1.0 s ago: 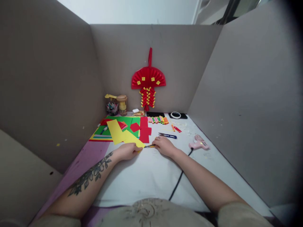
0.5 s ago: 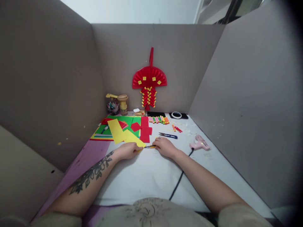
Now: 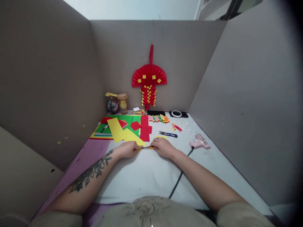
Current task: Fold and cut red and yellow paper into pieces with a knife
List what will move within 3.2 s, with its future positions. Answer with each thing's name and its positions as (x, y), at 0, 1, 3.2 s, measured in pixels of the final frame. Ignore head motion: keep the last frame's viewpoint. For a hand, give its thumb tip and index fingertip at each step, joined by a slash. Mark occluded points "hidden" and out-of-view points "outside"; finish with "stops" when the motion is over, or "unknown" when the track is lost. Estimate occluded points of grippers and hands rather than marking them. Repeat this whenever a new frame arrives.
yellow utility knife: (150, 148) (146, 161) (146, 161)
left hand: (140, 151)/(143, 150) (139, 151)/(139, 150) (129, 106)/(121, 106)
right hand: (154, 147)/(151, 148) (149, 145)/(146, 143) (161, 141)/(156, 139)

